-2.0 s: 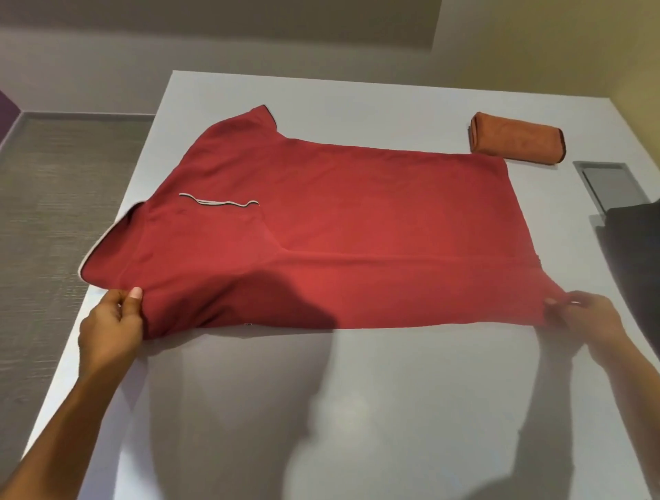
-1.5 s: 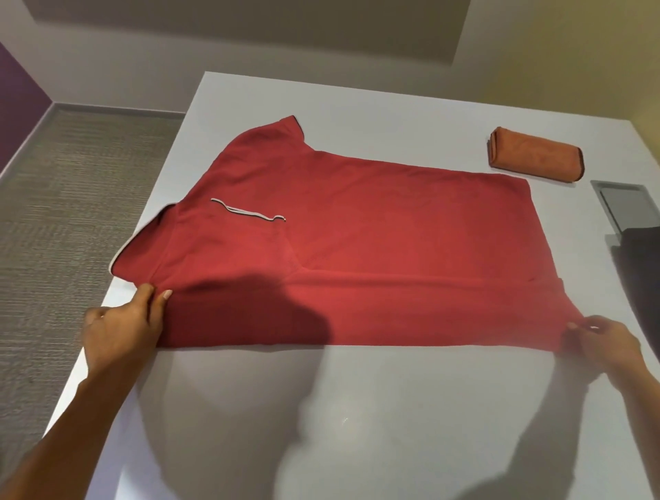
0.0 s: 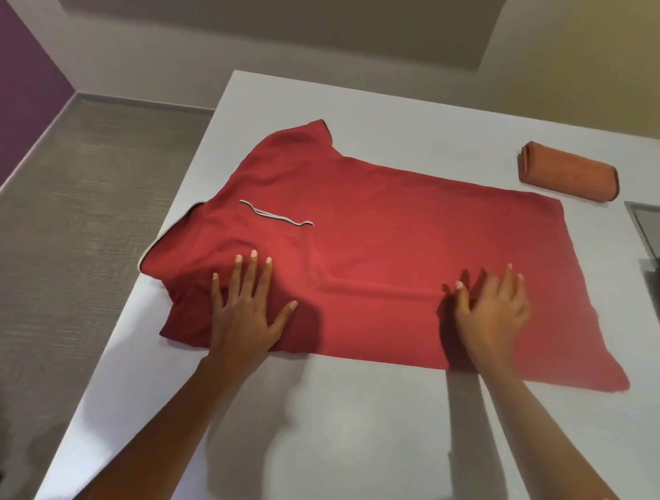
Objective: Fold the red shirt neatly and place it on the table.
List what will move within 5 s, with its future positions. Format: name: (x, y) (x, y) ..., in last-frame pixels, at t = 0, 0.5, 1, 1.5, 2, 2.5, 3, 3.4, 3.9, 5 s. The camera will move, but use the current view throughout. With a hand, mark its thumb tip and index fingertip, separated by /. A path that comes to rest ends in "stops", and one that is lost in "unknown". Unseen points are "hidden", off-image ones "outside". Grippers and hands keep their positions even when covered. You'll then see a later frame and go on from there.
red polo shirt: (376, 263) (372, 267) (365, 276) (364, 273) (365, 269) (377, 268) (382, 267) (365, 266) (367, 265) (390, 253)
left hand: (290, 302)/(263, 262) (292, 317)/(255, 271) (266, 329)/(242, 300) (212, 322)/(197, 293) (277, 315)/(272, 277) (272, 255)/(269, 255) (232, 194)/(225, 196) (214, 188)/(201, 196) (289, 145)/(266, 143) (292, 75)/(287, 90)
right hand: (462, 286)/(485, 273) (282, 244)/(290, 226) (306, 312)/(290, 303) (323, 324)/(301, 310) (302, 300)/(318, 269) (308, 272)/(318, 255) (301, 207)/(303, 194) (291, 200)/(292, 182) (345, 188)/(348, 171) (346, 191)/(346, 174)

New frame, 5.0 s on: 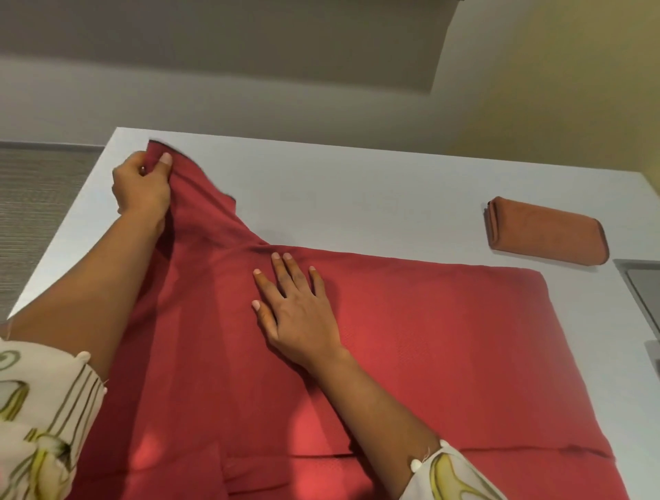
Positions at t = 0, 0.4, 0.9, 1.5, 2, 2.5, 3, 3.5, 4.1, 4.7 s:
red polo shirt: (330, 381) (323, 387) (303, 384) (273, 460) (290, 477) (296, 494) (301, 494) (298, 468) (280, 473) (280, 471)
left hand: (166, 148)/(166, 165) (224, 218)/(240, 194) (213, 214)/(211, 209) (128, 313)/(154, 282) outside/(150, 478) outside/(143, 497) (97, 407)/(87, 411) (125, 332)/(98, 361) (67, 341)/(83, 362) (73, 324)/(98, 316)
right hand: (260, 301)/(263, 270) (259, 299)/(262, 268) (360, 279)/(356, 254) (437, 353)/(429, 327) (525, 384)/(506, 366) (614, 455)/(617, 435) (450, 403)/(444, 384) (229, 364)/(243, 350) (203, 331)/(217, 320) (240, 327)/(226, 310)

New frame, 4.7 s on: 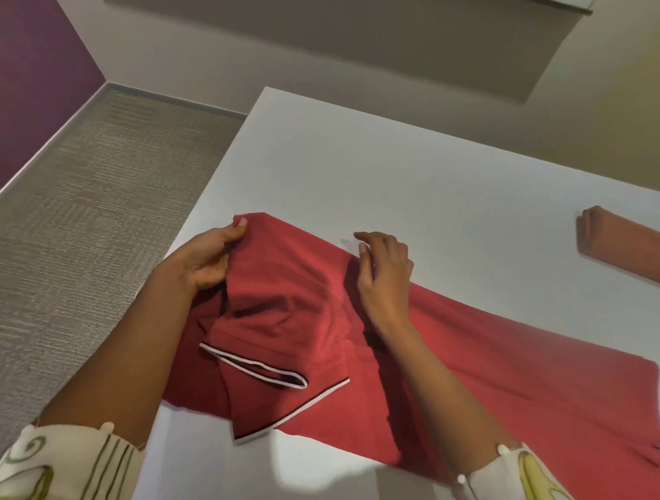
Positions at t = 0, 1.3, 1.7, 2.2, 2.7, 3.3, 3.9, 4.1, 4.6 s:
red polo shirt: (387, 366) (387, 364) (384, 367) (382, 359) (387, 352) (387, 353) (390, 350) (391, 353) (393, 358)
left hand: (251, 224)/(265, 223) (264, 239)/(256, 218) (397, 341)/(389, 338) (388, 289)/(391, 281) (356, 253)/(353, 253) (397, 330)/(413, 295) (387, 307)/(397, 275) (331, 267)/(342, 243) (262, 264)/(285, 247)
right hand: (374, 253)/(362, 240) (489, 360)/(480, 352) (478, 307)/(479, 308) (552, 318)/(546, 322) (635, 349)/(635, 346) (575, 343)/(624, 352) (541, 308)/(579, 300) (441, 279)/(461, 259) (252, 384)/(269, 342)

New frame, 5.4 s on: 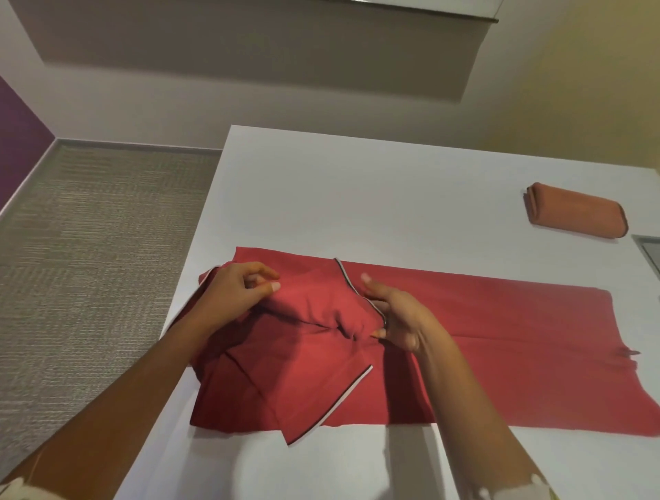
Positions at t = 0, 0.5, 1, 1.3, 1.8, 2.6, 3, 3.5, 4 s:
red polo shirt: (397, 345) (394, 345) (394, 347) (392, 347) (386, 346) (389, 346) (431, 344) (478, 340) (468, 353)
left hand: (279, 282)/(282, 280) (278, 285)/(270, 291) (296, 280)/(277, 292) (295, 277)/(288, 278) (329, 310)/(332, 278) (478, 337)/(469, 308) (587, 348)/(596, 333) (587, 335)/(623, 326) (589, 317)/(598, 318)
right hand: (356, 286)/(353, 291) (354, 293)/(374, 280) (352, 295)/(368, 296) (358, 295)/(373, 294) (340, 312)/(350, 292) (510, 328)/(520, 302) (598, 342)/(608, 323) (620, 377)/(644, 373) (623, 371)/(627, 381)

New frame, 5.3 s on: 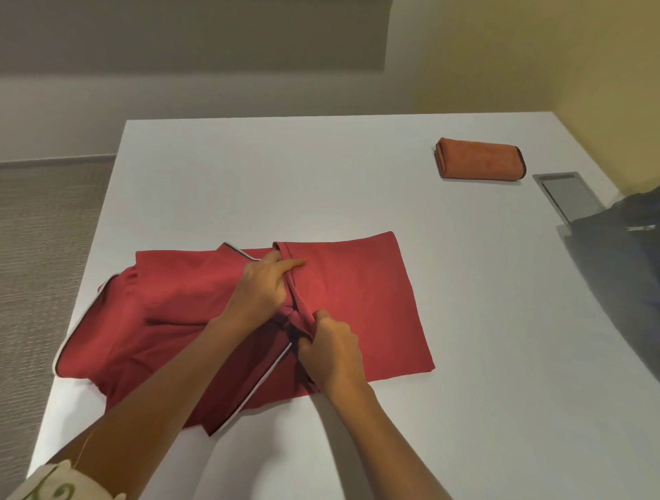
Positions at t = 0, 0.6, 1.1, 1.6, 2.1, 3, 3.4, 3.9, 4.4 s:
red polo shirt: (253, 325) (251, 325) (251, 323) (252, 315) (274, 313) (220, 323) (204, 335) (213, 331) (224, 319)
left hand: (280, 277)/(300, 261) (320, 288)/(316, 265) (346, 273)/(345, 247) (382, 263)/(403, 248) (401, 243)/(412, 243) (179, 254)/(190, 249) (136, 276)/(144, 257) (199, 300)/(193, 276) (226, 290)/(230, 259)
right hand: (302, 331)/(315, 331) (322, 316)/(332, 289) (389, 312)/(403, 294) (403, 315)/(424, 308) (431, 313)/(436, 315) (179, 341)/(192, 333) (120, 367)/(130, 355) (223, 298)/(229, 278) (236, 305)/(263, 275)

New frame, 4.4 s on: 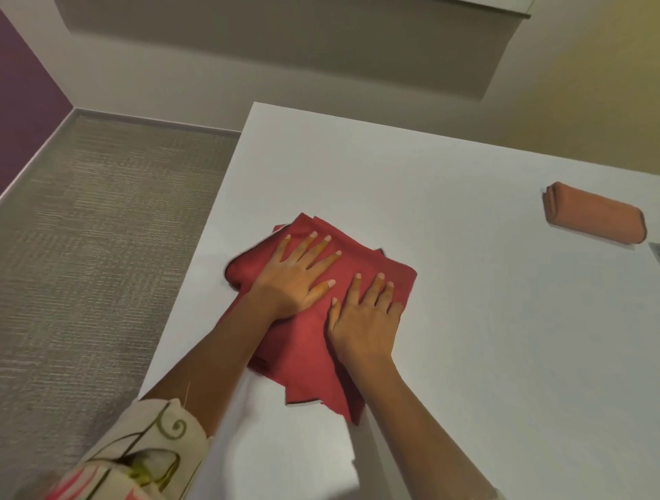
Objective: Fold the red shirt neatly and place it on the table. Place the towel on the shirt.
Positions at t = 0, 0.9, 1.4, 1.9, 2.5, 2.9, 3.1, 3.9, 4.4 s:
red polo shirt: (320, 309) (342, 318) (345, 292) (395, 172) (360, 252) (357, 252) (356, 253) (356, 245) (356, 245)
left hand: (330, 283)/(334, 253) (319, 270)/(295, 255) (329, 243)/(320, 231) (319, 165)/(324, 159) (322, 275)/(316, 279) (349, 276)/(342, 245) (347, 284)/(342, 253) (365, 250)/(346, 250) (490, 238)/(464, 229)
right hand: (338, 299)/(363, 277) (376, 272)/(392, 269) (396, 264)/(392, 255) (447, 206)/(459, 198) (420, 299)/(408, 284) (387, 282)/(386, 260) (386, 285)/(388, 261) (392, 273)/(388, 257) (518, 254)/(516, 244)

